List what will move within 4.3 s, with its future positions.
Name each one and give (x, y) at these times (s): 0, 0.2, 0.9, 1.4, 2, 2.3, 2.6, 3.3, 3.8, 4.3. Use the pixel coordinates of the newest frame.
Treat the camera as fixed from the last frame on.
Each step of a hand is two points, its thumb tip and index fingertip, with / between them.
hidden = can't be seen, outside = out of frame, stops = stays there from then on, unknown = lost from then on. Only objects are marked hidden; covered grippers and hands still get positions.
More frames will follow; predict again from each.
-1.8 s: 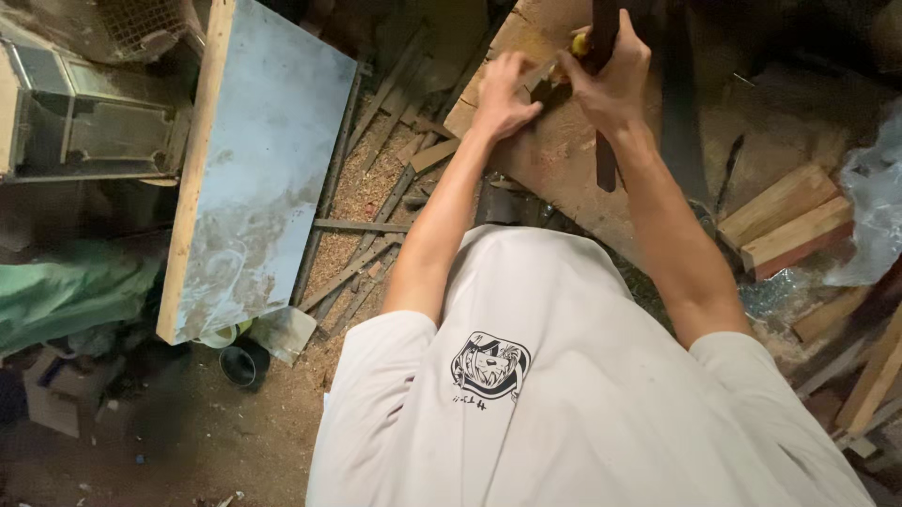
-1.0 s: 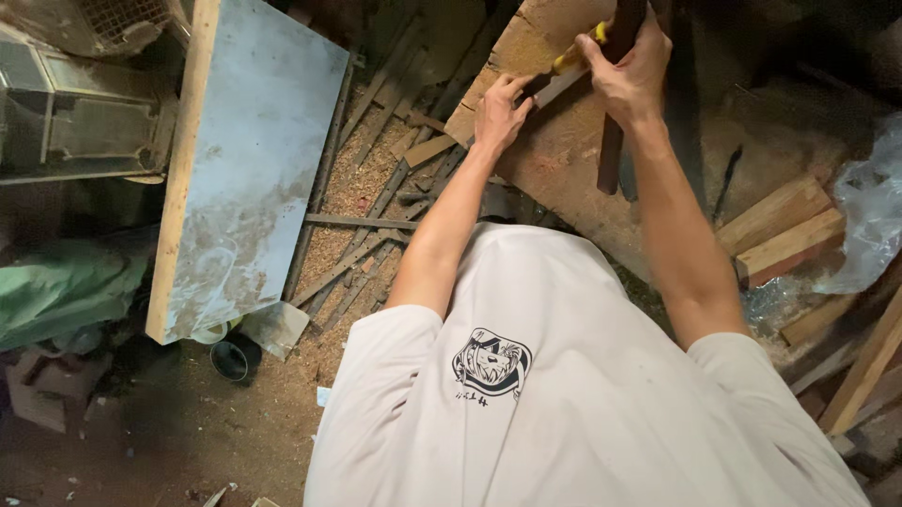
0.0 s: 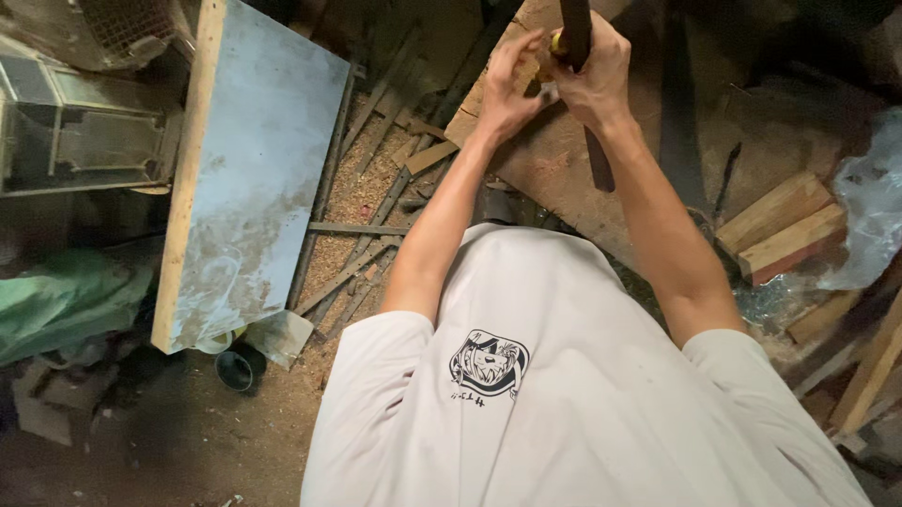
yellow-handled chisel: (551, 54) (561, 51) (550, 40) (526, 48) (507, 41) (507, 45) (503, 47) (533, 52) (744, 116) (752, 185)
wooden-handled hammer: (581, 54) (584, 49) (730, 61) (775, 60) (702, 48) (648, 52) (603, 73) (644, 87) (709, 149) (769, 184)
left hand: (551, 91)/(539, 39) (575, 60)/(577, 15) (579, 10)/(558, 26) (570, 22)/(549, 40) (560, 19)/(542, 43) (560, 24)/(539, 46) (558, 25)/(538, 47) (568, 34)/(547, 52) (602, 101)/(587, 91) (616, 167)/(635, 165)
right hand: (542, 48)/(562, 35) (554, 43)/(565, 25) (702, 55)/(717, 23) (734, 56)/(784, 22) (659, 92)/(674, 64) (645, 86)/(657, 68) (611, 95)/(622, 81) (627, 103)/(647, 80) (663, 167)/(673, 161) (701, 177)/(735, 162)

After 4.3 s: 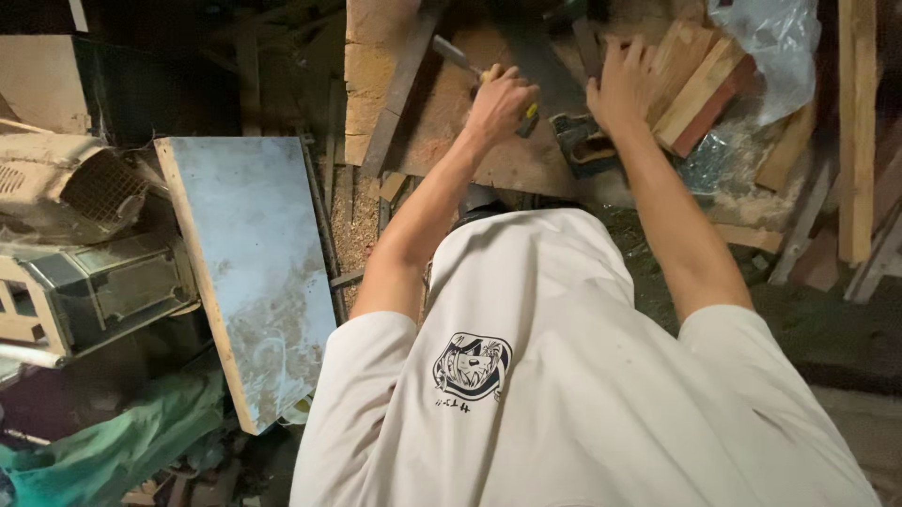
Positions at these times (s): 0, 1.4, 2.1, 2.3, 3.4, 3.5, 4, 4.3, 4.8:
yellow-handled chisel: (483, 77) (533, 43) stops
wooden-handled hammer: (591, 56) (645, 20) stops
black-handled hand saw: (557, 87) (571, 60) (496, 102) (504, 112) (555, 125) (556, 126) (532, 84) (512, 64) (512, 64)
long dark wooden strip: (404, 77) (404, 77) (475, 55) (486, 55) (480, 76) (480, 77) (452, 91) (453, 86) (457, 78)
left hand: (516, 107)/(531, 96) (485, 120)/(472, 108) (430, 103)/(419, 102) (431, 101)/(416, 102) (438, 103)/(442, 119) (438, 102)/(442, 118) (470, 107)/(440, 88) (461, 100)/(437, 86) (467, 101)/(446, 96)
right hand: (593, 74)/(613, 45) (587, 110)/(606, 116) (539, 143)/(562, 147) (544, 153)/(570, 157) (619, 173)/(633, 172) (617, 173)/(635, 172) (585, 120)/(602, 129) (556, 82)/(568, 95) (577, 84)/(602, 91)

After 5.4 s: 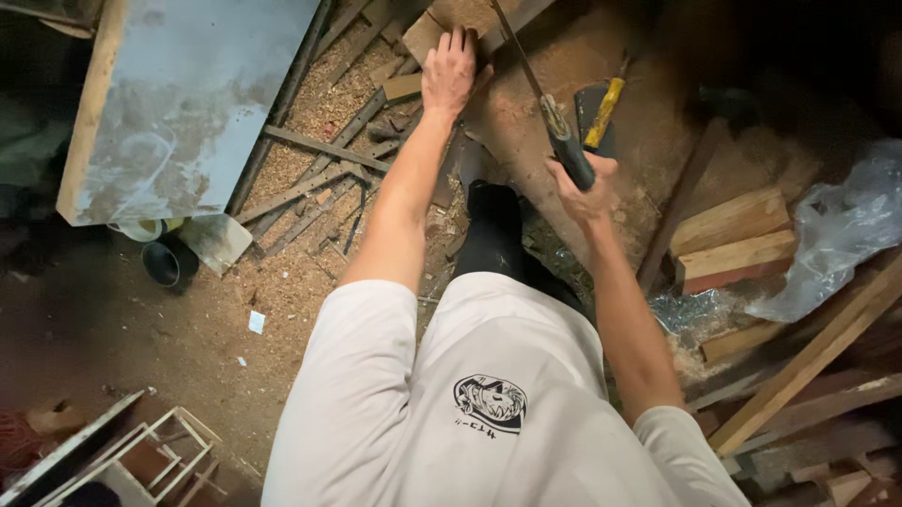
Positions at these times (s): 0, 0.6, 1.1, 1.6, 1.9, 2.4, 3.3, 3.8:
black-handled hand saw: (536, 85) (529, 84) (551, 149) (577, 153) (586, 170) (569, 145) (544, 138) (557, 129)
long dark wooden strip: (519, 17) (521, 35) (524, 43) hidden hidden hidden (517, 36) hidden
left hand: (484, 64)/(468, 28) (485, 82)/(475, 40) (491, 82)/(479, 43) (491, 60)/(475, 33) (495, 61)/(478, 30) (491, 67)/(480, 28) (494, 74)/(481, 33) (492, 63)/(481, 25)
right hand: (553, 161)/(559, 166) (542, 151)/(557, 164) (569, 229)/(583, 241) (602, 235)/(614, 242) (621, 247)/(632, 253) (596, 227)/(602, 226) (556, 222)/(568, 231) (570, 207)/(580, 214)

